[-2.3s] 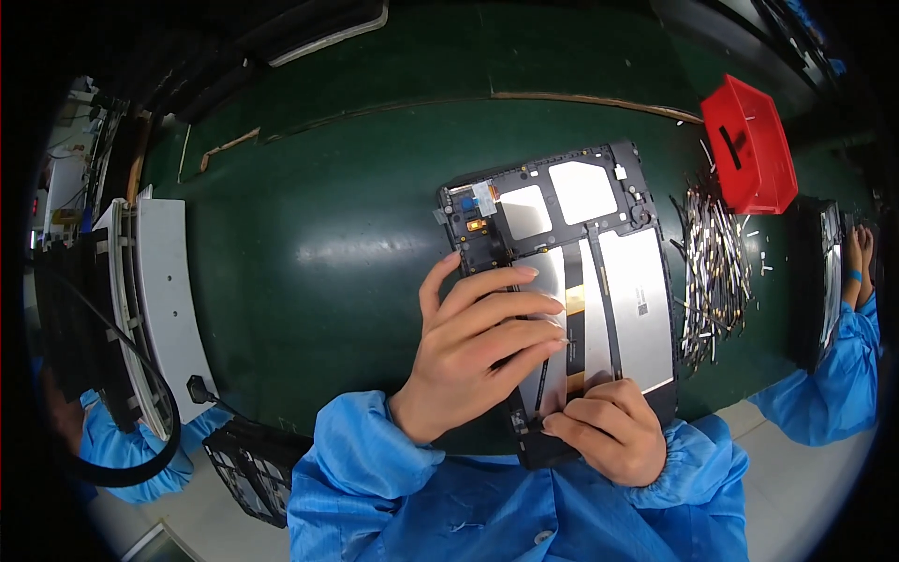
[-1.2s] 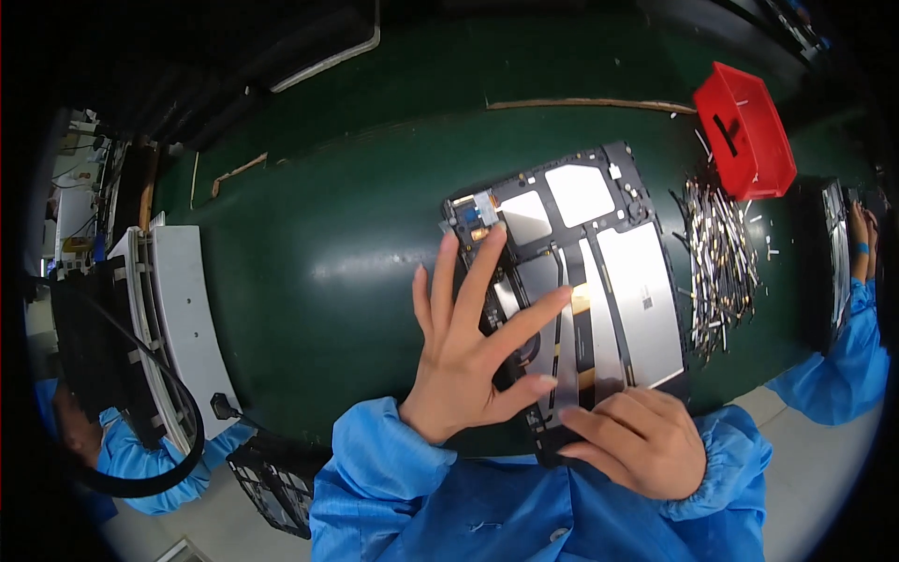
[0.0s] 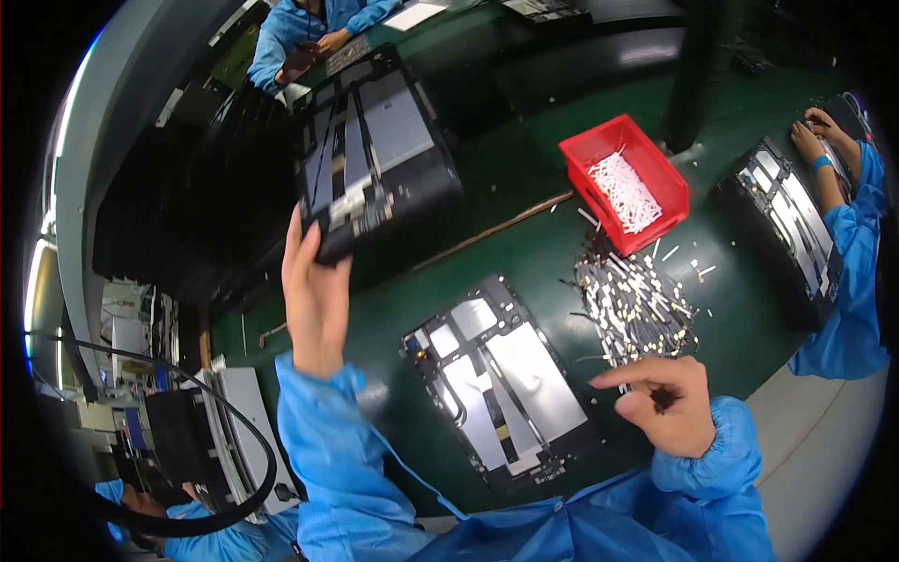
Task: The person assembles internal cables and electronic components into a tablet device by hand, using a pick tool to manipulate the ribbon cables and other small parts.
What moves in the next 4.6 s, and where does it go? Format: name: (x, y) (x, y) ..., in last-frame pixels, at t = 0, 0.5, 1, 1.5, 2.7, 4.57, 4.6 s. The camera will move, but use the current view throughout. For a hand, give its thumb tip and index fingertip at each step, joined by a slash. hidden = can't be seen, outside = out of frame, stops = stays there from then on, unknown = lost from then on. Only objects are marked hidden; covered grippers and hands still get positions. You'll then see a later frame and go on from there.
open tablet chassis: (372, 155) (393, 116) (393, 116) hidden hidden hidden hidden
thin black ribbon cable: hidden hidden (652, 352) (630, 408) (527, 401) (446, 503) (469, 499)
black pick tool: (662, 399) (720, 406) (665, 364) (663, 424) (512, 449) (493, 474) (496, 472)
left hand: (312, 232)/(302, 202) (343, 147)/(325, 143) (339, 304)/(360, 269) (554, 499)/(561, 468) (479, 469)/(474, 456) (473, 482)/(476, 469) (474, 489)/(481, 476)
right hand: (609, 405)/(601, 376) (686, 393)/(680, 399) (657, 365)/(666, 349) (618, 420)/(625, 424) (510, 456)/(506, 442) (486, 482)/(484, 467) (486, 483)/(484, 468)

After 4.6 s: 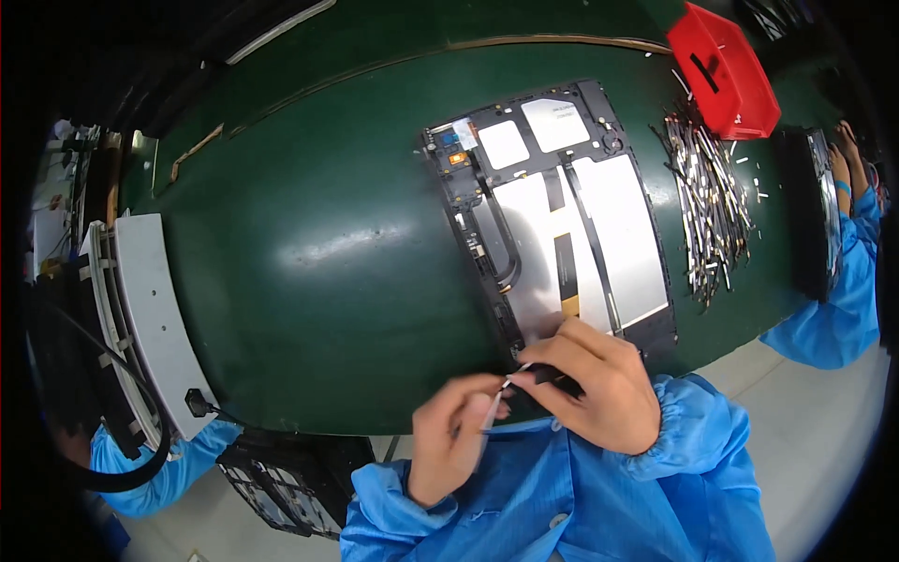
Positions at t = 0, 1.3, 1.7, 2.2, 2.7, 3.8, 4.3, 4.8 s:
thin black ribbon cable: (490, 414) (515, 381) (528, 334) (533, 326) (536, 307) (536, 294) (536, 294) (531, 258)
left hand: (489, 398)/(495, 377) (531, 361)/(538, 349) (520, 337)/(526, 313) (526, 328)/(531, 309) (532, 287)/(537, 271) (531, 280)/(537, 271) (533, 283)/(537, 269) (532, 355)/(521, 283)
right hand: (526, 391)/(529, 368) (755, 135)/(757, 115) (568, 370)/(561, 349) (561, 365)/(553, 346) (562, 371)/(548, 350) stops

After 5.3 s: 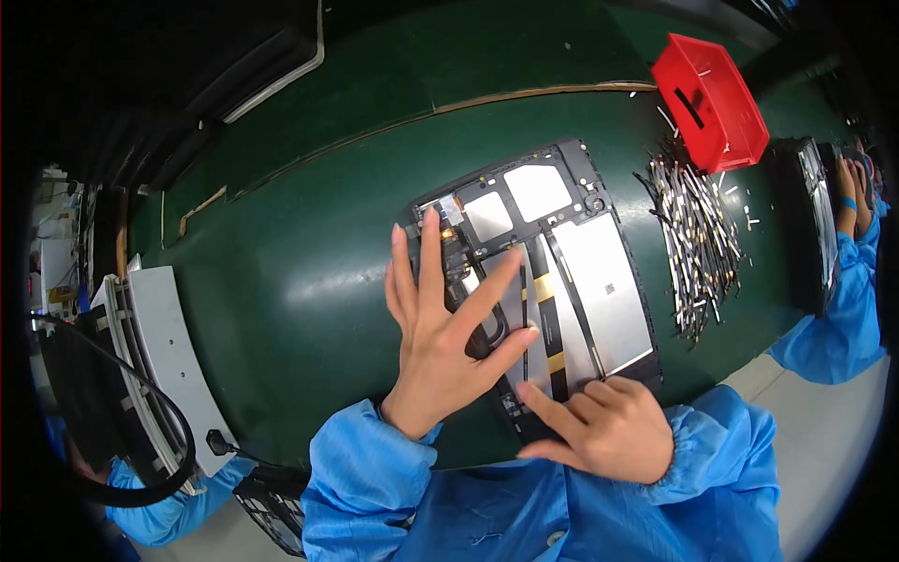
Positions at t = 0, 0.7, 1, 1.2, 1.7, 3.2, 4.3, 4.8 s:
open tablet chassis: (541, 288) (541, 288) (541, 288) (541, 288) (541, 288) (547, 285) outside outside
open tablet chassis: (812, 222) (812, 222) (812, 222) (812, 222) (812, 222) (812, 222) (812, 222) (760, 207)
thin black ribbon cable: (525, 316) (526, 325) (527, 326) (532, 316) (528, 318) (476, 288) hidden hidden
black pick tool: hidden (622, 320) (584, 306) (572, 293) (555, 304) (672, 302) hidden hidden
left hand: (521, 329)/(515, 265) (527, 424)/(528, 371) (522, 418)/(527, 369) (526, 423)/(528, 370) (537, 422)/(528, 353) (510, 430)/(437, 353) outside (792, 340)/(793, 304)
right hand: (533, 452)/(536, 388) (592, 256)/(539, 271) (535, 321)/(538, 298) (541, 303)/(538, 283) (547, 304)/(532, 285) (641, 289)/(639, 275) (723, 305)/(731, 265) (818, 306)/(811, 287)

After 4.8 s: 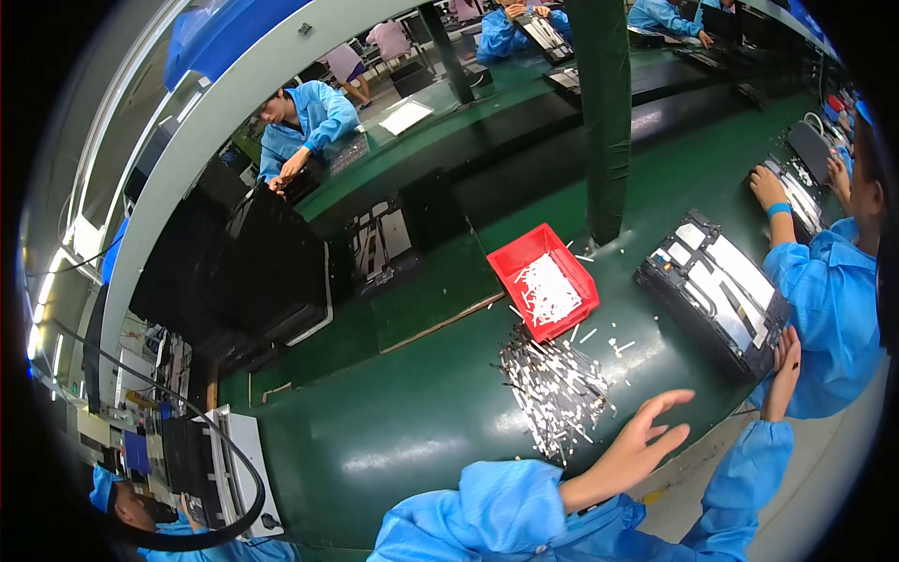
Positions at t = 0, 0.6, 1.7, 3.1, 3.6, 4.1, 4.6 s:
open tablet chassis: (716, 292) (713, 325) (445, 450) (434, 442) stops
thin black ribbon cable: hidden hidden hidden (459, 477) (435, 533) (470, 484) (464, 460)
black pick tool: hidden hidden hidden (517, 522) (459, 545) (460, 511) (454, 518)
left hand: (684, 431)/(690, 395) (692, 362)/(660, 344) (400, 513)/(415, 487) (433, 527)/(454, 499) (410, 535)/(419, 526) (413, 553)/(437, 519) (401, 540)/(440, 527)
right hand: (802, 344)/(794, 328) (787, 318)/(763, 319) (501, 434)/(490, 419) (487, 544)/(486, 534) (441, 547)/(432, 534) (451, 513)/(449, 509) (454, 522)/(445, 510)

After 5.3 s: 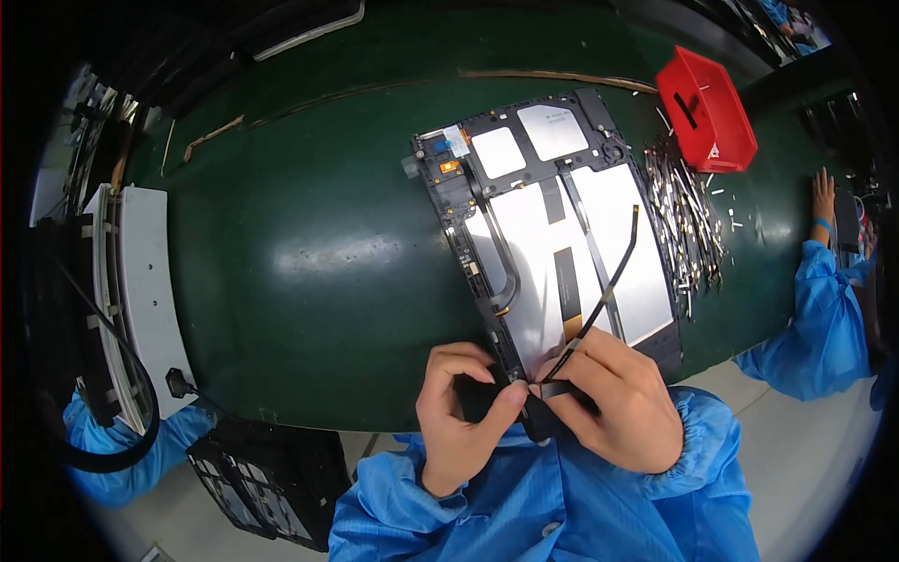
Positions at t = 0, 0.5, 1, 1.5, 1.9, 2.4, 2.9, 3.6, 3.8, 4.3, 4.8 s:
thin black ribbon cable: (607, 295) (555, 281) (515, 308) (516, 431) (520, 448) (525, 389) (534, 361) (530, 359) (535, 352) (532, 322) (532, 321)
black pick tool: (556, 389) (548, 385) (543, 391) (573, 431) (616, 459) hidden hidden hidden hidden hidden hidden
left hand: (517, 388)/(490, 375) (495, 390)/(486, 383) (510, 389)/(493, 383) (511, 447)/(510, 430) (527, 436)/(523, 396) (529, 400)/(522, 393) (529, 357)/(517, 345) (522, 354)/(523, 338) (537, 336)/(534, 322) (533, 310)/(531, 301) (530, 310)/(531, 303)
right hand: (556, 398)/(557, 371) (554, 394)/(551, 374) (552, 396)/(546, 374) (529, 423)/(534, 398) (567, 446)/(552, 429) (754, 144)/(749, 138) (576, 397)/(567, 372) (564, 405)/(546, 379) stops

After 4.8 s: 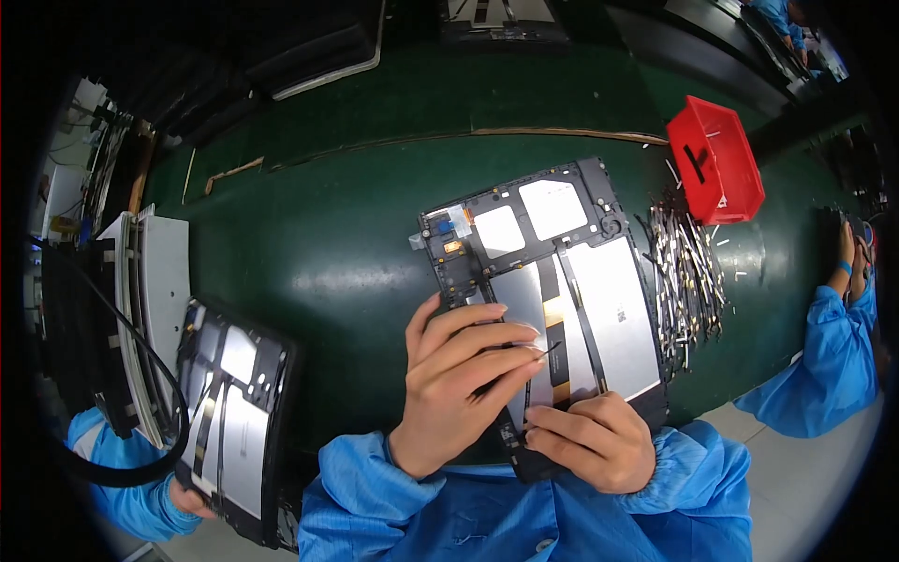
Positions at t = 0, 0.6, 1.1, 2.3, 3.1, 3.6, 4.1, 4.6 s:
open tablet chassis: (548, 309) (548, 309) (548, 309) (565, 182) (476, 8) (502, 1) stops
open tablet chassis: (232, 419) (232, 419) (232, 419) (232, 419) (232, 419) (232, 419) (232, 419) (279, 344)
thin black ribbon cable: (531, 377) (533, 334) (532, 336) (492, 144) hidden hidden hidden hidden
black pick tool: hidden hidden hidden (741, 367) (683, 332) hidden hidden hidden
left hand: (530, 367)/(530, 362) (518, 468)/(523, 370) (525, 413)/(528, 326) (460, 256)/(429, 178) (412, 13)/(393, 6) (263, 107)/(416, 70) (219, 324)/(226, 306) (226, 365)/(252, 332)
right hand: (552, 449)/(540, 433) (551, 448)/(542, 437) (536, 471)/(541, 408) (719, 359)/(705, 290) (656, 305)/(654, 300) (699, 293)/(677, 298) (397, 479)/(368, 423) (375, 440)/(380, 369)

